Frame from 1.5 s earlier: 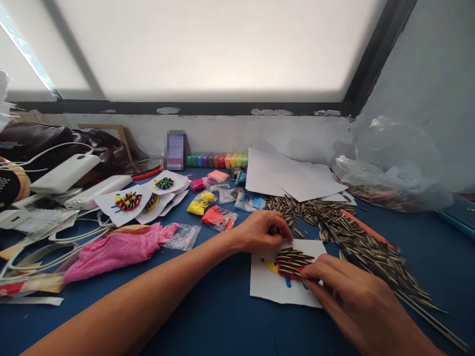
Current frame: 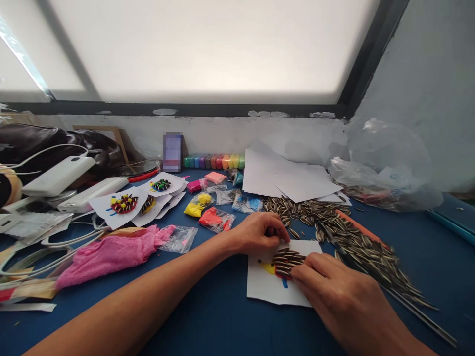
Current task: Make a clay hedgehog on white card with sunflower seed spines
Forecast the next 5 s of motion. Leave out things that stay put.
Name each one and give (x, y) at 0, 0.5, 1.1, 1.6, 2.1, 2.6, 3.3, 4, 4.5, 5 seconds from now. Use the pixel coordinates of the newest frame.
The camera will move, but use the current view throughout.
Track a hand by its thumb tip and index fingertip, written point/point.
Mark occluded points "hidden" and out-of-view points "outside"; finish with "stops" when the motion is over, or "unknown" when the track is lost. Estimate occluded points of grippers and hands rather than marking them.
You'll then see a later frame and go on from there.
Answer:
striped sunflower seed: hidden hidden hidden (306, 233) (323, 259) (313, 272) (305, 267) (300, 265) (298, 264) (301, 266)
right hand: (303, 272)/(302, 287) (325, 243)/(324, 252) (298, 228)/(294, 234) (312, 230)/(314, 237) (322, 258)/(317, 261) (321, 269)/(314, 273) (318, 271)/(309, 272) (311, 265)/(309, 277) (311, 264)/(306, 275) (325, 249)/(321, 257)

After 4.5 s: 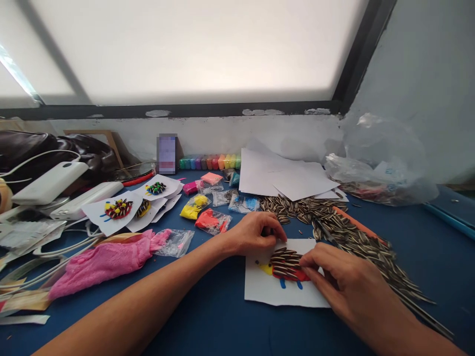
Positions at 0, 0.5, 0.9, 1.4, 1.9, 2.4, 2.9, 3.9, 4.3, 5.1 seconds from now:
left hand: (271, 239)/(287, 245) (271, 238)/(287, 245) (270, 236)/(287, 235) (269, 232)/(283, 232) (275, 234)/(285, 235) (281, 244)/(278, 241) (283, 244)/(278, 242) (274, 230)/(279, 235) (272, 232)/(283, 236) (275, 231)/(284, 236)
right hand: (308, 264)/(303, 275) (322, 248)/(318, 256) (324, 248)/(318, 257) (329, 245)/(324, 254) (327, 243)/(321, 251) (329, 242)/(320, 245) (330, 241)/(316, 240) (305, 218)/(302, 224) (312, 243)/(303, 250) (317, 242)/(311, 251)

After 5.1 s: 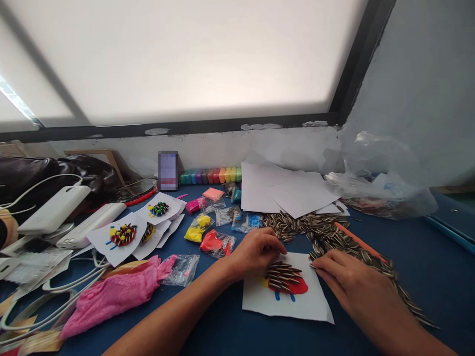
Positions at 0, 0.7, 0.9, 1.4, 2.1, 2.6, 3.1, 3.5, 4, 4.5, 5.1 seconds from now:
striped sunflower seed: (312, 265) (308, 271) (303, 272) (298, 272) (297, 273) (297, 274) (297, 273) hidden hidden hidden hidden
left hand: (278, 252)/(288, 257) (277, 253)/(287, 258) (277, 253)/(287, 258) (278, 252)/(287, 258) (278, 252)/(287, 258) (278, 252)/(288, 259) (278, 252)/(288, 259) (278, 252)/(288, 259) (278, 253)/(288, 257) (276, 255)/(282, 257) (273, 251)/(277, 254)
right hand: (320, 265)/(314, 271) (315, 272)/(309, 277) (311, 275)/(303, 277) (307, 274)/(300, 279) (307, 274)/(301, 286) (308, 274)/(302, 285) (315, 274)/(293, 268) (315, 278)/(292, 271) (316, 261)/(303, 259) (291, 237)/(289, 243) (314, 261)/(312, 270)

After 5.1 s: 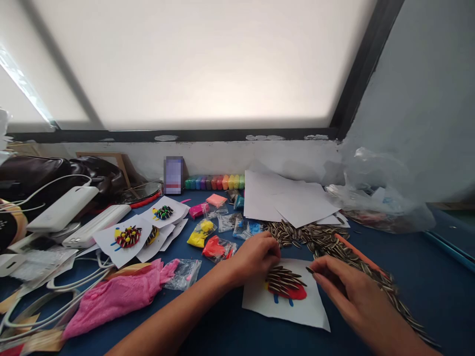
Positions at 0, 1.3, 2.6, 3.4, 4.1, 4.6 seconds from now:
striped sunflower seed: (310, 270) (302, 283) (302, 287) (302, 287) (302, 287) hidden
striped sunflower seed: hidden hidden hidden hidden (309, 267) (302, 284)
right hand: (314, 271)/(312, 279) (310, 287)/(305, 294) (313, 281)/(309, 288) (301, 245)/(299, 250) (315, 267)/(310, 273) (313, 289)/(303, 292)

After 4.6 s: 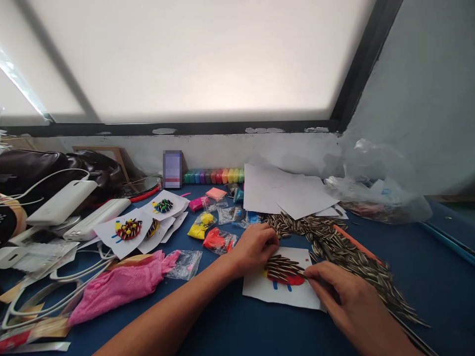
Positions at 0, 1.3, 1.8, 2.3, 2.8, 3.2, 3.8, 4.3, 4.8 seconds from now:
striped sunflower seed: hidden hidden hidden hidden hidden (303, 271) (295, 274) (291, 275) (290, 275)
right hand: (311, 277)/(302, 280) (305, 274)/(297, 280) (323, 265)/(316, 270) (307, 231)/(303, 233) (311, 232)/(307, 234) (313, 271)/(305, 276) (302, 277)/(296, 283) (299, 277)/(296, 289) (299, 277)/(297, 292)

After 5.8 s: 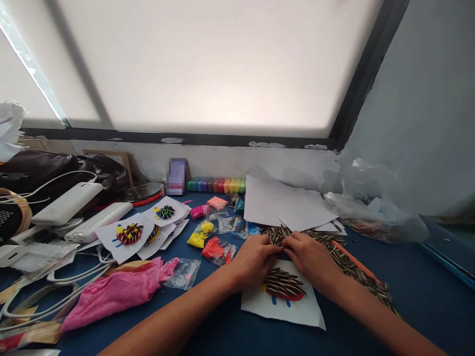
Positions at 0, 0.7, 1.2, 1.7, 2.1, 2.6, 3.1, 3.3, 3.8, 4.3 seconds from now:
striped sunflower seed: hidden hidden hidden hidden hidden (285, 243) (314, 266) (301, 287) (300, 298) (300, 295)
left hand: (274, 256)/(280, 255) (270, 252)/(279, 250) (276, 251)/(277, 251) (272, 252)/(276, 252) (274, 250)/(277, 251) (281, 247)/(285, 248) (280, 253)/(284, 256) (278, 250)/(283, 253) (267, 248)/(275, 254) (267, 249)/(275, 254)
right hand: (286, 246)/(284, 252) (299, 251)/(293, 253) (294, 252)/(292, 256) (298, 248)/(291, 248) (294, 248)/(291, 254) (289, 241)/(284, 247) (322, 271)/(311, 268) (313, 293)/(300, 297) (312, 302)/(304, 308) (309, 298)/(304, 307)

